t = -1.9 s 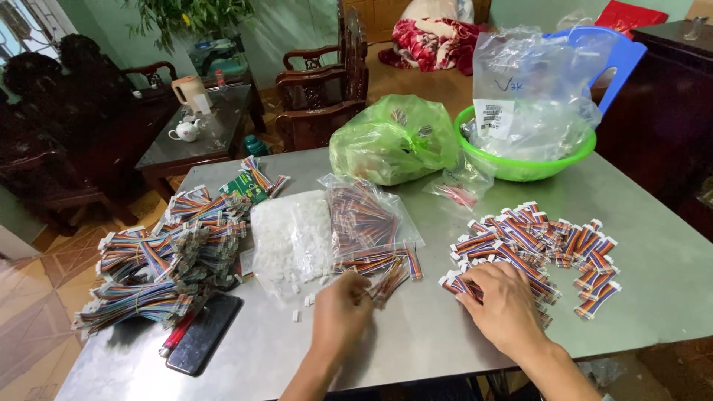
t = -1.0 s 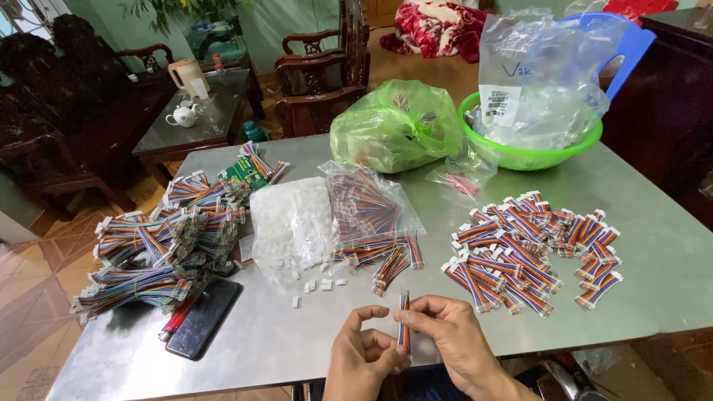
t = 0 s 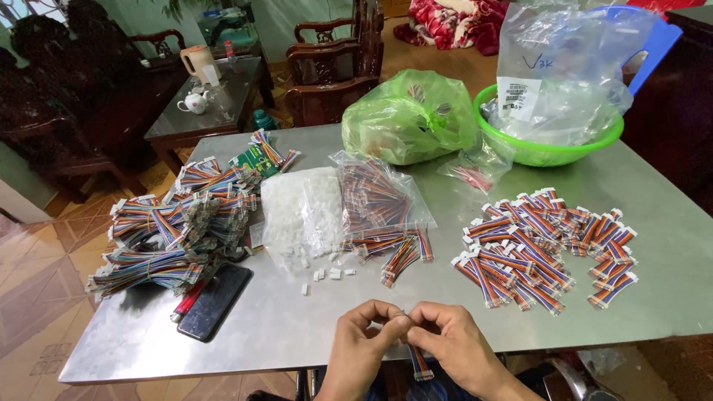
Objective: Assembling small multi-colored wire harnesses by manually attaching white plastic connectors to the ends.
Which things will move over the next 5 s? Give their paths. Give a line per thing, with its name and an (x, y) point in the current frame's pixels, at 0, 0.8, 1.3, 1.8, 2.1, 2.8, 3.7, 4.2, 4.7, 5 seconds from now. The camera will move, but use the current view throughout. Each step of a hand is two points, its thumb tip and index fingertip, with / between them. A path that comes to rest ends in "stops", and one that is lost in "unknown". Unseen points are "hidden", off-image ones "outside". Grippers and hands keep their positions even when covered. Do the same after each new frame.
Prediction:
multicolored ribbon wire: (417, 355) (400, 317) (422, 301) (409, 309) (408, 309) (409, 312) (413, 318) (409, 317) stops
small white plastic connector: (350, 272) (350, 272) (342, 272) (396, 301) (397, 303) (399, 310) stops
left hand: (408, 320)/(405, 325) (396, 306)/(395, 315) (353, 273)/(351, 272) (391, 298)/(397, 290) (394, 299)/(399, 293) (397, 305)/(403, 303) (400, 314)/(406, 311) (400, 314)/(404, 309) (397, 314)/(401, 312) (392, 308)/(402, 305)
right hand: (403, 327)/(412, 344) (401, 315)/(399, 324) (419, 301)/(418, 313) (410, 310)/(405, 314) (409, 312)/(405, 316) (411, 313)/(412, 327) (413, 314)/(414, 327) (407, 320)/(408, 332) (406, 318)/(407, 330) (409, 319)/(409, 326)

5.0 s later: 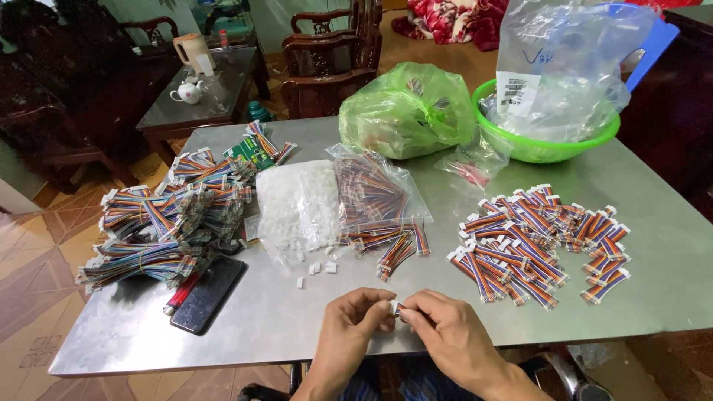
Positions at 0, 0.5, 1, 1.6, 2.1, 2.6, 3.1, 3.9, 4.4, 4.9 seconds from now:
multicolored ribbon wire: (402, 310) (401, 310) (401, 313) (420, 297) (466, 269) (431, 286) (414, 300) (454, 286) (478, 277) (478, 277)
multicolored ribbon wire: hidden hidden hidden (395, 253) (376, 246) (381, 263) (402, 281) (395, 277) (414, 297) (407, 300)
small white plastic connector: (393, 306) (397, 306) (394, 316) (414, 293) (454, 264) (418, 282) (407, 297) (434, 280) (450, 270) (450, 270)
left hand: (387, 302)/(397, 299) (394, 303)/(397, 319) (393, 299)/(391, 319) (407, 294)/(401, 308) (368, 249)/(373, 258) (378, 280)/(389, 279) (400, 289)/(398, 309) (401, 302)/(382, 300) (418, 331)/(399, 323) (404, 318)/(404, 329)
right hand: (405, 313)/(404, 319) (398, 314)/(397, 327) (396, 318)/(401, 330) (416, 303)/(422, 319) (457, 271)/(458, 284) (428, 292)/(422, 296) (410, 303)/(421, 321) (435, 282)/(433, 278) (409, 294)/(419, 310) (398, 313)/(403, 323)

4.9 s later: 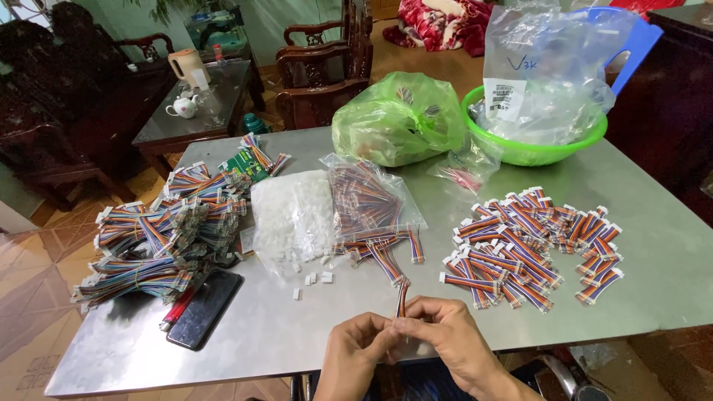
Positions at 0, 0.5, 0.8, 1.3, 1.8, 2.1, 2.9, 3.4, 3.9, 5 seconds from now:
multicolored ribbon wire: (400, 309) (404, 328) (398, 339) (398, 317) (403, 334) (397, 354) (385, 326) (405, 310) (399, 311) (398, 316)
small white plastic connector: (296, 294) (296, 294) (296, 294) (296, 294) (296, 294) (296, 294) (296, 294) (330, 299) (372, 305) (386, 312)
left hand: (399, 326)/(399, 337) (406, 349)/(402, 358) (394, 318)/(390, 318) (401, 344)/(397, 356) (398, 342)/(392, 339) (396, 323)/(393, 329) (383, 314)/(383, 325) (301, 295)/(295, 298) (378, 307)/(376, 305) (384, 305)/(390, 304)
right hand: (392, 322)/(397, 331) (395, 315)/(413, 324) (391, 322)/(402, 336) (388, 326)/(399, 338) (394, 321)/(405, 333) (385, 333)/(396, 348) (386, 325)/(385, 336) (403, 310)/(409, 324) (400, 315)/(396, 320) (398, 318)/(399, 327)

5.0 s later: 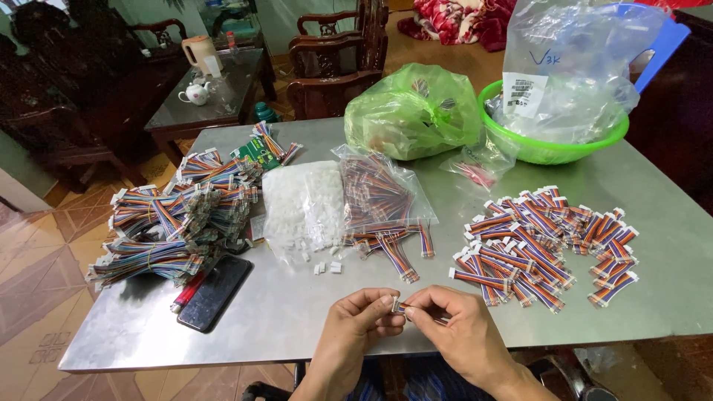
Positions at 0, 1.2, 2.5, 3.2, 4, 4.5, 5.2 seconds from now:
multicolored ribbon wire: (407, 309) (410, 311) (406, 311) (403, 311) (424, 297) (488, 283) (488, 283)
multicolored ribbon wire: (399, 260) (399, 260) (399, 260) (399, 260) (399, 260) (387, 254) (406, 294)
small white plastic connector: (396, 304) (400, 309) (396, 307) (400, 307) (417, 292) (460, 277) (460, 277)
left hand: (392, 297)/(398, 296) (398, 308)/(402, 304) (391, 305)/(398, 302) (399, 306)/(401, 319) (412, 289)/(411, 303) (380, 262)/(378, 273) (399, 311)/(399, 316)
right hand: (407, 311)/(407, 319) (409, 309)/(409, 320) (399, 317)/(401, 326) (401, 317)/(402, 328) (420, 302)/(422, 315) (409, 309)/(404, 289) (394, 309)/(394, 309)

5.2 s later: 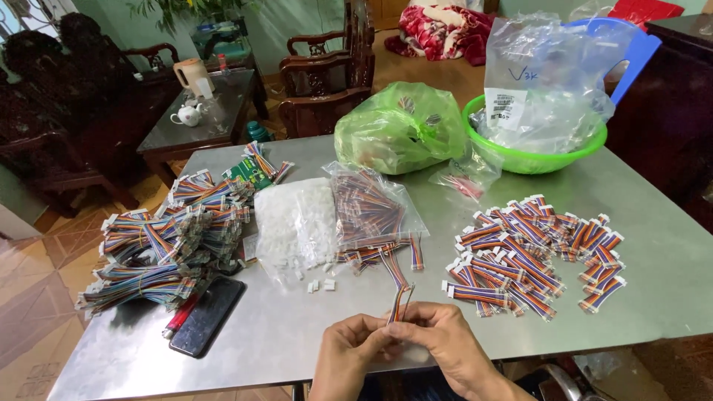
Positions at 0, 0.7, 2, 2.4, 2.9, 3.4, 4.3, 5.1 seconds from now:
multicolored ribbon wire: (399, 310) (406, 317) (404, 361) (416, 373) (404, 316) (409, 315) (400, 323) (405, 331)
small white plastic connector: (329, 285) (329, 285) (329, 285) (329, 285) hidden hidden (390, 318) (394, 329)
left hand: (393, 327)/(394, 333) (402, 340)/(402, 352) (404, 332)/(398, 336) (404, 333)/(398, 340) (358, 309)/(348, 295) (335, 297)/(333, 306) (385, 315)/(392, 310) (392, 330)/(396, 321)
right hand: (388, 326)/(388, 325) (394, 328)/(406, 339) (391, 338)/(407, 356) (401, 347)/(420, 359) (404, 317)/(405, 330) (409, 316)/(410, 329) (403, 324)/(400, 333) (407, 327)/(410, 345)

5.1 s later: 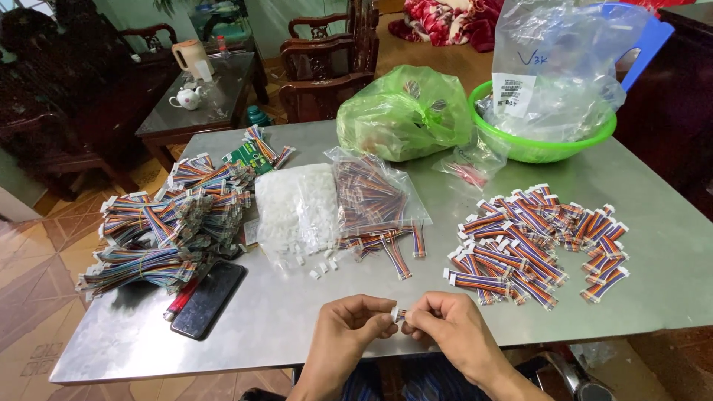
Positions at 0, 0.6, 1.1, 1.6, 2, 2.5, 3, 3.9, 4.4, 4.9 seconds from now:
multicolored ribbon wire: (405, 317) (406, 314) (405, 307) (403, 309) (420, 345) (420, 350) (398, 322) (414, 300) (407, 302) (408, 306)
small white plastic connector: (394, 315) (394, 310) (384, 302) (366, 285) (366, 285) (366, 285) (366, 285) (382, 293) (391, 297) (397, 302)
left hand: (393, 316)/(396, 307) (392, 311)/(394, 304) (381, 307)/(386, 297) (398, 305)/(396, 309) (395, 305)/(395, 314) (395, 311)/(395, 316) (387, 310)/(384, 326) (362, 285)/(367, 284) (388, 295)/(392, 289) (393, 299)/(397, 293)
right hand: (407, 313)/(410, 331) (408, 314)/(410, 328) (407, 308)/(403, 315) (401, 310)/(399, 321) (395, 318)/(395, 330) (396, 322)/(401, 335) (395, 323)/(395, 332) (413, 299)/(413, 310) (409, 306)/(401, 311) (407, 308)/(402, 316)

